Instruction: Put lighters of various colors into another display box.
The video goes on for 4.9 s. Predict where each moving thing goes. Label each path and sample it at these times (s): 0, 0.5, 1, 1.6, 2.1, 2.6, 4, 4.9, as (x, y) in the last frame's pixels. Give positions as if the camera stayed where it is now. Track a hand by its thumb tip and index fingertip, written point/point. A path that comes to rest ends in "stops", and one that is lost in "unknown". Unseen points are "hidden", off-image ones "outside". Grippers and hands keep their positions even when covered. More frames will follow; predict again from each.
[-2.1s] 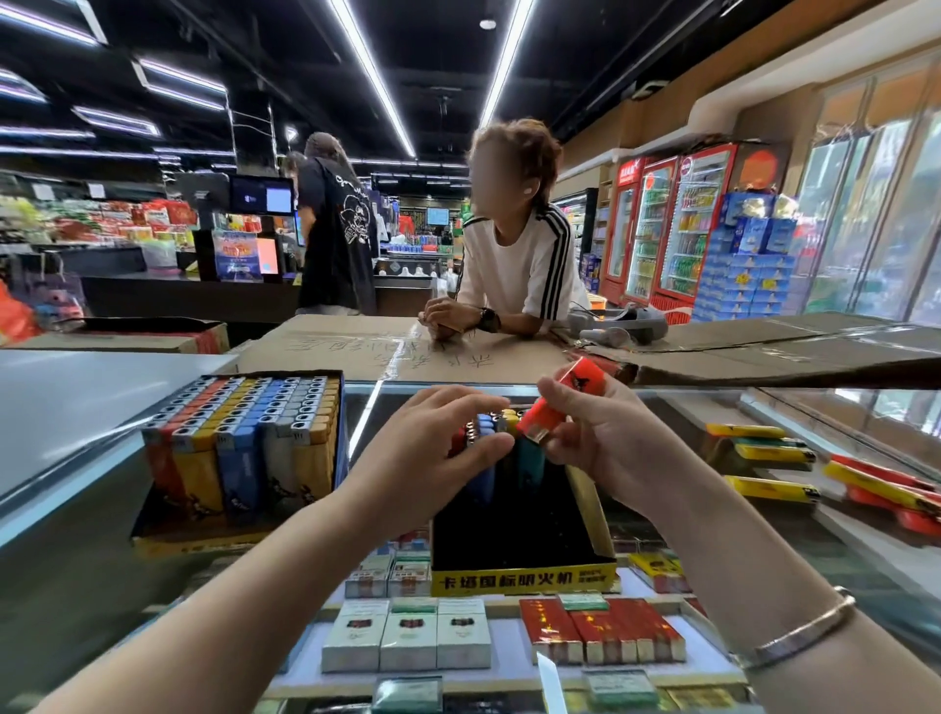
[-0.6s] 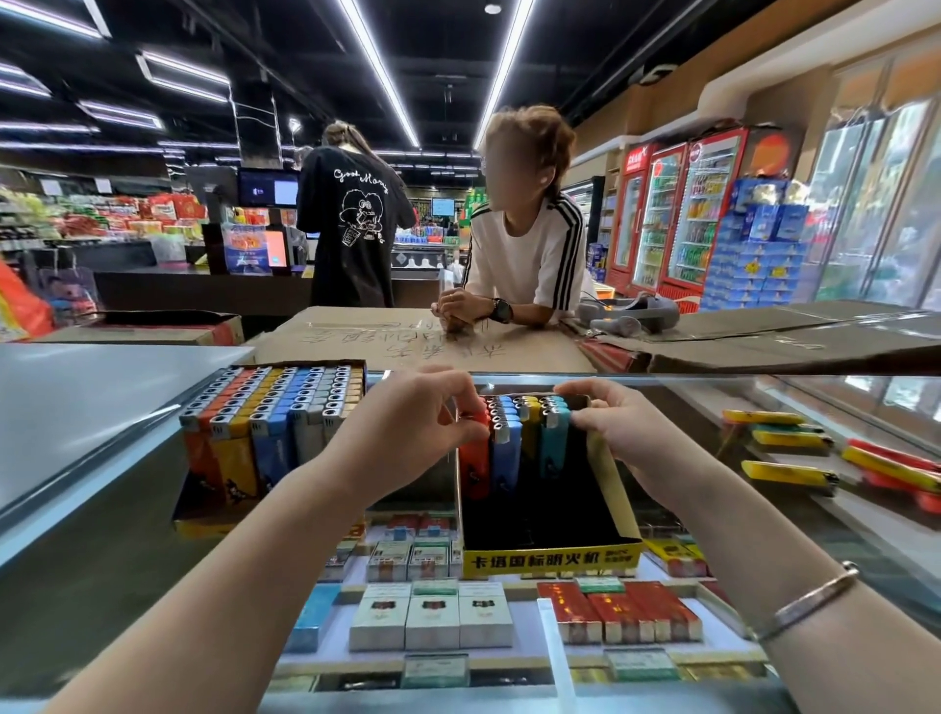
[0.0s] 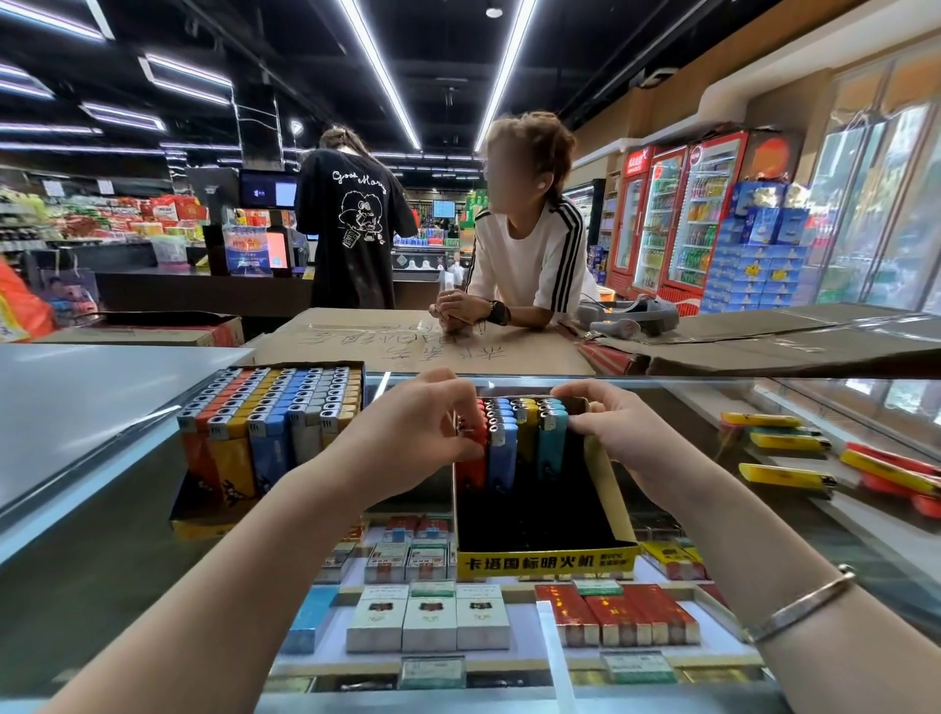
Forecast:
black and yellow display box: (541, 501) (551, 496) (566, 496) stops
red lighter: (470, 453) (502, 452) stops
teal lighter: (784, 431) (784, 431) hidden hidden hidden hidden (551, 395) (547, 429)
yellow lighter: (790, 442) (790, 442) hidden hidden hidden hidden (595, 422) (638, 457)
yellow lighter: (787, 477) (787, 477) (763, 469) (741, 461) (736, 452) (691, 442) (616, 365) (622, 384)
left hand: (484, 449)/(482, 435) (501, 471)/(482, 376) (518, 476)/(499, 375) (518, 478)/(504, 384) (516, 481)/(511, 386) (512, 483)/(511, 387) (540, 448)/(543, 358) (557, 417)/(552, 390)
right hand: (567, 421)/(547, 397) (584, 398)/(565, 383) (743, 452)/(738, 433) (741, 463)/(758, 444) (746, 458)/(750, 432) (699, 463)/(686, 441) (558, 364)/(563, 364) (573, 397)/(574, 403)

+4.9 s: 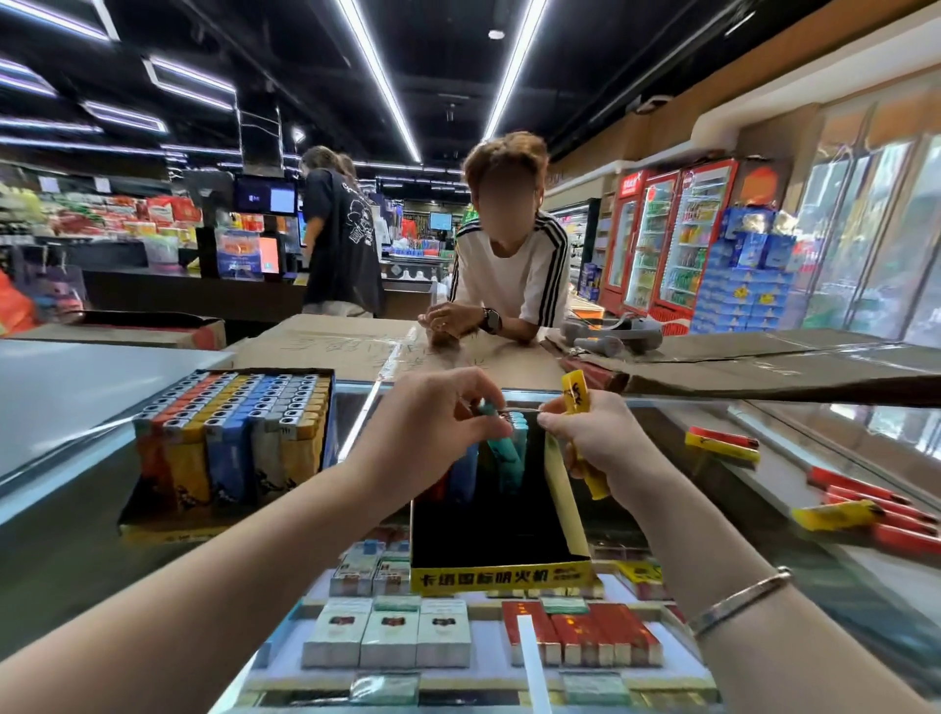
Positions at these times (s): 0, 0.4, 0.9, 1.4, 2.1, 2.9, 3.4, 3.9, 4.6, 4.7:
teal lighter: (501, 443) (524, 460) (529, 469) (518, 460) stops
yellow lighter: (591, 474) (593, 480) (596, 473) (552, 398) (505, 386) (490, 440) (498, 447) (497, 464) (488, 464) (488, 464)
yellow lighter: (578, 400) (574, 398) (583, 393) (605, 368) (562, 389) (590, 385) (586, 385) (601, 398) (561, 393) (553, 400)
left hand: (515, 432)/(512, 405) (541, 442)/(524, 411) (532, 444)/(542, 421) (516, 465)/(533, 407) (488, 392)/(487, 371) (496, 405)/(504, 402) (497, 417)/(521, 405) (512, 426)/(515, 412) (498, 433)/(511, 395) (508, 430)/(513, 405)
right hand: (539, 412)/(540, 418) (537, 414)/(536, 419) (546, 406)/(546, 412) (563, 379)/(553, 349) (526, 368)/(515, 381) (560, 386)/(555, 397) (557, 387)/(551, 397) (596, 356)/(568, 387) (560, 344)/(540, 377) (544, 351)/(526, 382)

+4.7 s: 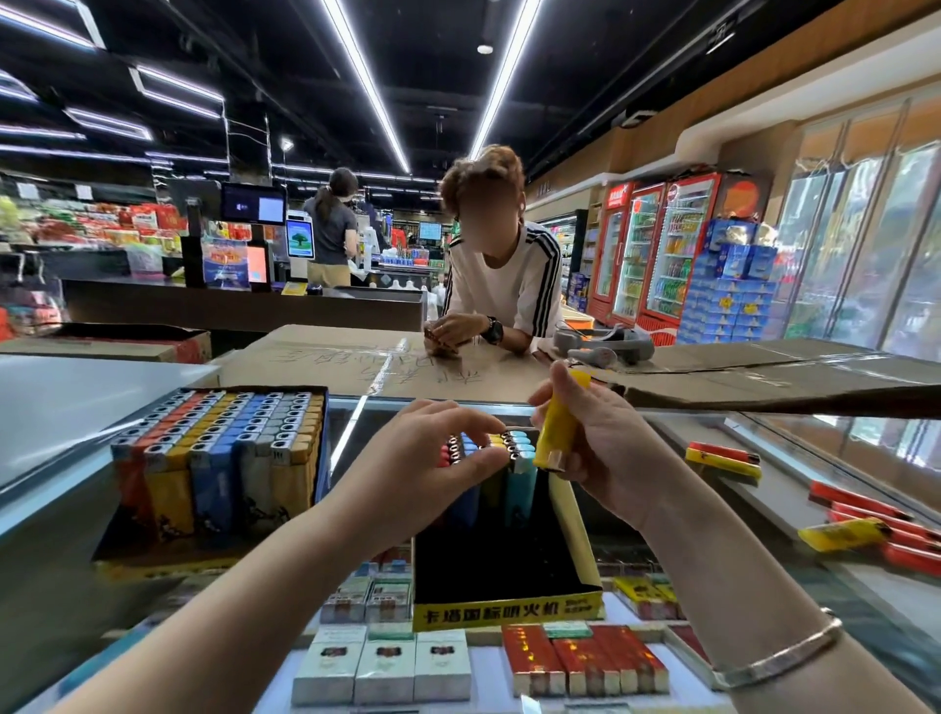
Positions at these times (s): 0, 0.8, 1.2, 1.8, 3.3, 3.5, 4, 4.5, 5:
black and yellow display box: (504, 542) (504, 542) (504, 542) (504, 542) (531, 534) (538, 530) (506, 550) stops
yellow lighter: (560, 421) (494, 452) (501, 477) (461, 413) (497, 495) stops
left hand: (515, 454)/(519, 427) (488, 429)/(505, 395) (512, 461)/(523, 428) (440, 383)/(433, 363) (493, 510)/(478, 399) (508, 513)/(460, 395) (499, 525)/(470, 412) (493, 520)/(470, 412) (491, 520)/(471, 414)
right hand: (551, 370)/(531, 401) (542, 440)/(530, 435) (543, 444)/(531, 433) (541, 442)/(530, 431) (573, 441)/(557, 429) (575, 418)/(566, 421) (801, 538)/(794, 522) (805, 513)/(784, 490) (877, 560)/(884, 538)

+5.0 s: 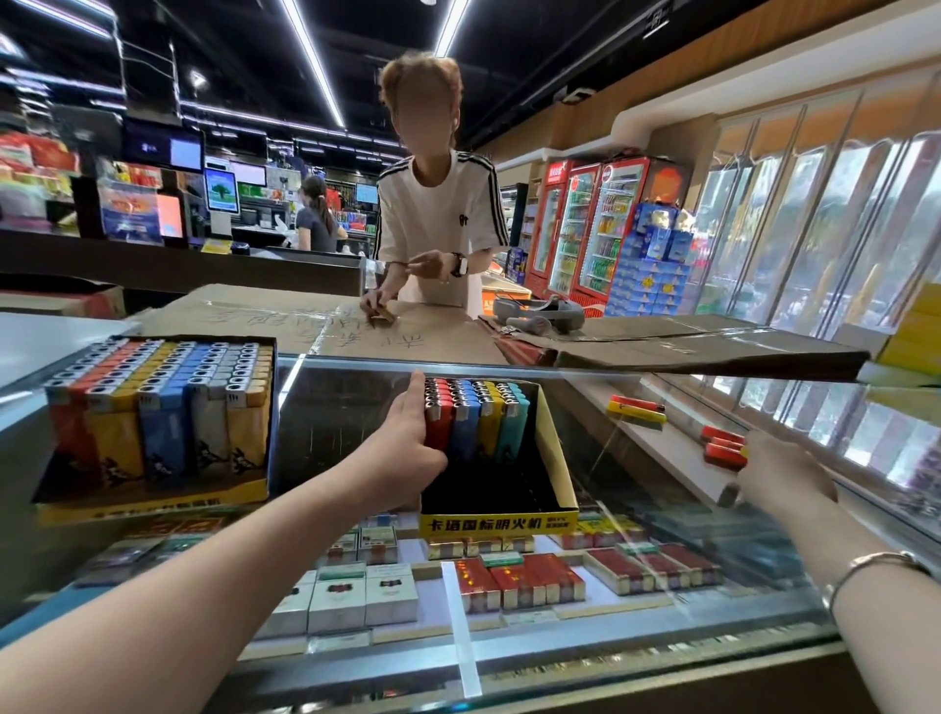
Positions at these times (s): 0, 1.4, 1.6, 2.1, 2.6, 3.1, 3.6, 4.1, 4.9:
yellow lighter: hidden (538, 355) (529, 365) (500, 374) (522, 386) (519, 390) (517, 391) (534, 375) (504, 375)
red lighter: hidden (515, 335) (497, 345) (450, 330) (411, 413) (393, 436) (392, 441) stops
red lighter: hidden (531, 321) (515, 342) (486, 353) (515, 363) (513, 371) (511, 371) (524, 367) (457, 342)
left hand: (439, 459)/(420, 366) (404, 469)/(416, 366) (456, 431)/(445, 336) (409, 336)/(420, 320) (399, 394)/(421, 381) (405, 421)/(429, 405) (406, 426)/(431, 413) (423, 418)/(400, 423) (451, 375)/(460, 329)
right hand: (744, 481)/(750, 464) (505, 337)/(520, 309) (492, 342)/(507, 313) (452, 357)/(472, 327) (488, 368)/(508, 329) (488, 375)/(503, 339) (483, 376)/(502, 339) (519, 324)/(514, 322) (491, 321)/(475, 332)

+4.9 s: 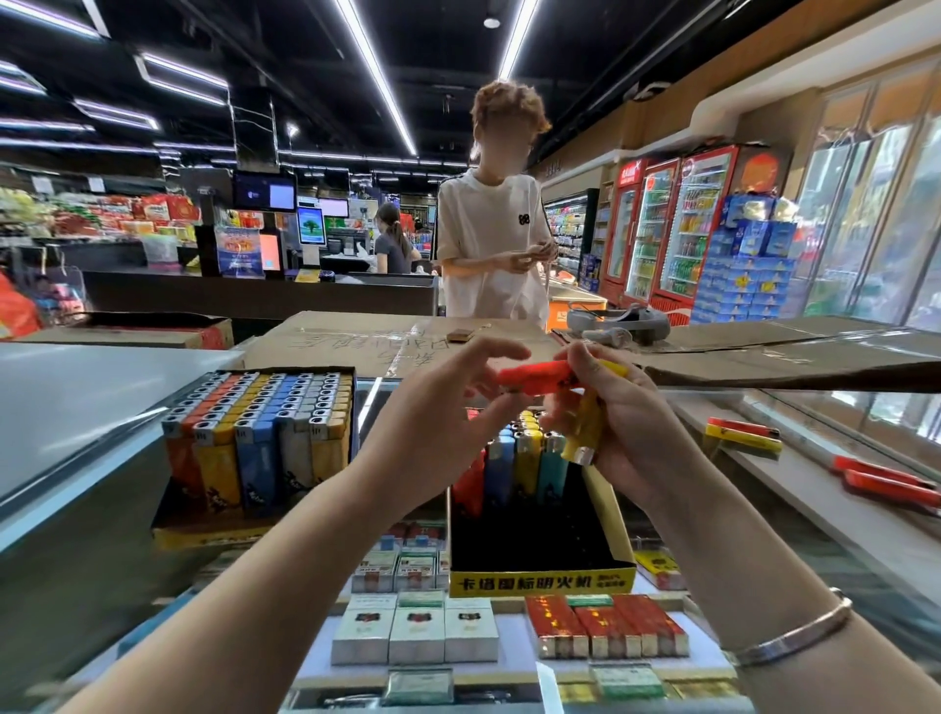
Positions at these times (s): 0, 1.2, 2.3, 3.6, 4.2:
yellow lighter: (591, 415) (620, 420) (597, 389) (542, 459) (529, 472)
red lighter: (535, 377) (466, 492) (479, 493) stops
left hand: (529, 409)/(537, 358) (486, 468)/(509, 456) (509, 447)/(503, 450) (552, 434)/(568, 407) (544, 447)/(550, 425)
right hand: (570, 348)/(553, 359) (586, 363)/(570, 375) (598, 370)/(604, 358) (571, 422)/(555, 405) (573, 445)/(547, 419)

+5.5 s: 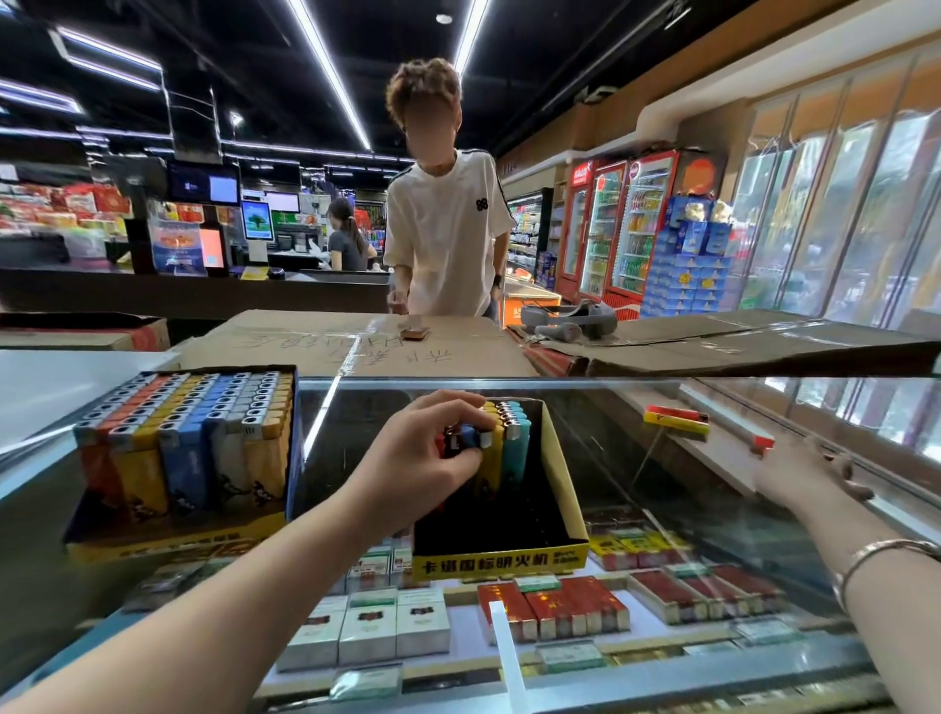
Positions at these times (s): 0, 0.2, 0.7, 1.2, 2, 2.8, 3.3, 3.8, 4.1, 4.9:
red lighter: (765, 445) (769, 444) (721, 436) (672, 417) (504, 375) (437, 476) (430, 492) (429, 487) (429, 487) hidden
red lighter: (772, 456) (770, 456) (722, 440) (666, 422) (551, 399) (550, 405) (553, 406) (507, 390) (469, 370) (430, 486)
left hand: (481, 451)/(503, 431) (476, 443)/(493, 429) (474, 449)/(493, 426) (482, 455)/(497, 426) (490, 404)/(490, 377) (456, 445)/(474, 432) (451, 471)/(464, 463) (472, 434)/(462, 440) (450, 391)/(455, 382) (456, 465)/(459, 459)
right hand: (762, 476)/(788, 454) (770, 470)/(787, 435) (720, 447)/(726, 433) (657, 430)/(663, 423) (513, 353)/(519, 349) (528, 338)/(521, 363) (554, 322)/(542, 365) (511, 361)/(515, 355) (503, 378)/(512, 362) (504, 358)/(496, 381)

